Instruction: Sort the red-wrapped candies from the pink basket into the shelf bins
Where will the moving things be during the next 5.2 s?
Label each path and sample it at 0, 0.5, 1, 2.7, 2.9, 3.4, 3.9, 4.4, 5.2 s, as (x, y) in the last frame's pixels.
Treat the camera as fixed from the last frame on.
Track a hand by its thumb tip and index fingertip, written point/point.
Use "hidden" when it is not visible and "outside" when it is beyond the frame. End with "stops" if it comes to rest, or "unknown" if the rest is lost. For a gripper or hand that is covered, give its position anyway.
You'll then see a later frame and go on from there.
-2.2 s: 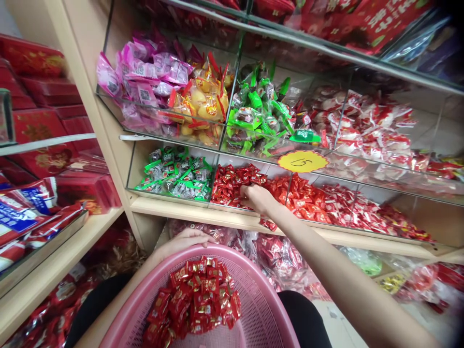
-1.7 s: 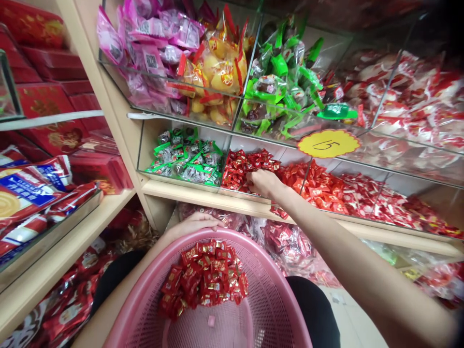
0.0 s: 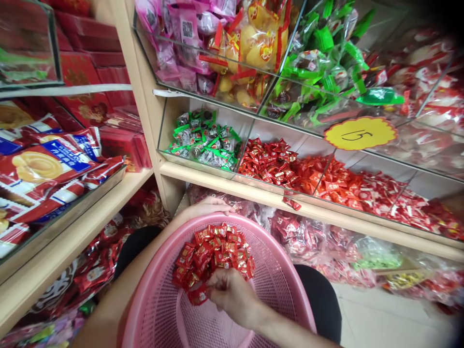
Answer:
pink plastic basket: (219, 288) (218, 288) (217, 285) (220, 271) (220, 273) (220, 278) (219, 282) (220, 284) (218, 287)
red-wrapped candy: (198, 295) (192, 280) (206, 244) hidden hidden hidden hidden hidden hidden
red-wrapped candy: hidden hidden hidden hidden hidden (278, 174) (256, 229) (260, 254) (199, 265)
right hand: (211, 297)/(209, 297) (204, 277)/(204, 281) (215, 243)/(212, 249) (270, 175)/(275, 176) (270, 174)/(273, 179) (280, 175)/(279, 179) (269, 238)/(267, 243) (271, 263)/(269, 269) (202, 272)/(201, 275)

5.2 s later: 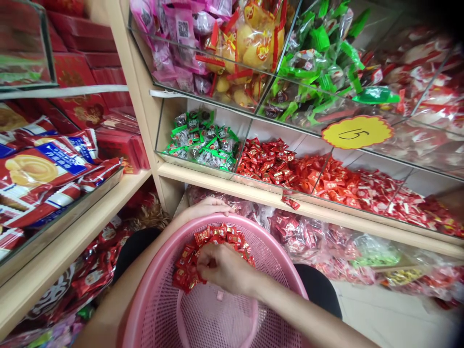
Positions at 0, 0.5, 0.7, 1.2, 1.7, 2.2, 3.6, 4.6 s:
pink plastic basket: (218, 288) (216, 285) (217, 285) (217, 277) (220, 271) (219, 276) stops
red-wrapped candy: (199, 267) (197, 235) (201, 231) hidden hidden hidden hidden hidden
red-wrapped candy: hidden hidden hidden hidden hidden (276, 170) (224, 218) (218, 234)
right hand: (202, 274)/(201, 277) (202, 235)/(200, 238) (204, 229)/(204, 231) (223, 219)/(222, 223) (280, 172)/(283, 167) (275, 175)/(278, 169) (233, 218)/(228, 222) (226, 236)/(219, 234)

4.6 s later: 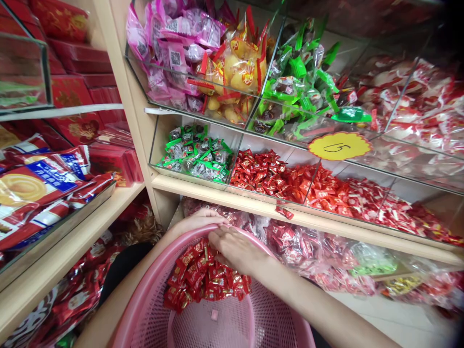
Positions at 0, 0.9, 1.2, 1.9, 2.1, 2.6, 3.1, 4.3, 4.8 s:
pink plastic basket: (213, 295) (215, 289) (214, 293) (213, 305) stops
red-wrapped candy: hidden hidden (270, 181) (205, 290) (181, 332) (173, 328) (192, 328) (178, 306) (177, 305)
right hand: (221, 250)/(214, 248) (269, 191)/(270, 183) (269, 189)/(270, 183) (213, 289)/(210, 295) (188, 327)/(189, 329) (181, 325)/(180, 329) (197, 327)/(199, 331) (181, 319)/(187, 317) (184, 317)/(188, 314)

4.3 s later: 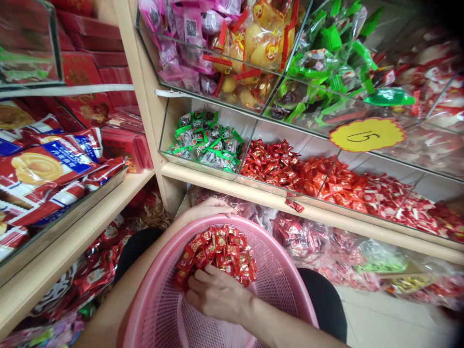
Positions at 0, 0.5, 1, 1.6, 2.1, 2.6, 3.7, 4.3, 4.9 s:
pink plastic basket: (220, 288) (220, 289) (221, 293) (222, 293) (220, 289) (224, 276) (224, 274) (226, 272) (224, 285)
red-wrapped candy: (186, 287) (186, 286) (199, 294) (182, 305) (182, 299) (189, 298) stops
red-wrapped candy: hidden hidden hidden hidden hidden hidden (284, 166) (266, 210) (192, 296)
right hand: (190, 299)/(195, 297) (193, 297)/(196, 294) (205, 299)/(209, 301) (184, 309)/(189, 308) (184, 299)/(189, 300) (267, 182)/(270, 181) (276, 174)/(282, 171) (265, 215)/(267, 214) (195, 305)/(196, 299)

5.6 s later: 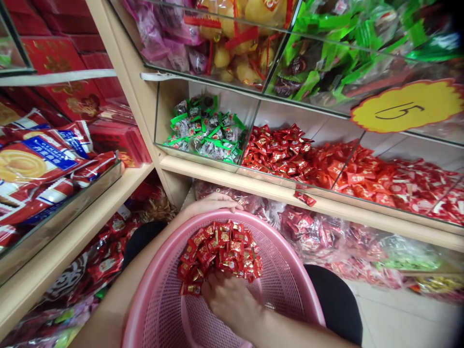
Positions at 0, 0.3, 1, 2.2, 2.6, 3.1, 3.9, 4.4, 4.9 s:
red-wrapped candy: (206, 286) (204, 288) (205, 301) stops
red-wrapped candy: hidden hidden hidden (288, 160) (233, 255) (197, 295) (196, 291) (193, 292) (212, 287)
right hand: (210, 292)/(210, 294) (209, 291)/(208, 293) (212, 318)/(217, 309) (291, 167)/(289, 162) (237, 259)/(239, 259) (198, 311)/(197, 299) (194, 297)/(192, 293) (189, 300)/(191, 290) (242, 200)/(243, 200)

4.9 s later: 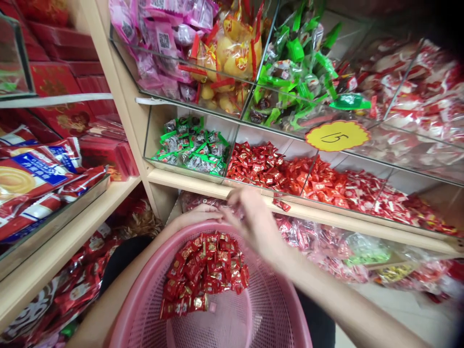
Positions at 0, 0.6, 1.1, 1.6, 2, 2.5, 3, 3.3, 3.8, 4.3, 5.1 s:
pink plastic basket: (211, 292) (211, 283) (213, 282) (212, 283) (212, 280) (215, 275) (216, 273) (215, 276) (215, 277) (214, 276) (209, 297)
red-wrapped candy: hidden hidden hidden (256, 173) (262, 169) (264, 186) (274, 206) (272, 205) (266, 210) (265, 212) (207, 297)
right hand: (228, 208)/(228, 208) (255, 175)/(260, 169) (252, 180)/(255, 171) (254, 179)/(257, 172) (259, 178)/(258, 166) (265, 195)/(273, 177) (281, 212)/(267, 198) (278, 211)/(266, 201) (273, 216)/(263, 205) (270, 219)/(263, 213) (209, 297)/(207, 301)

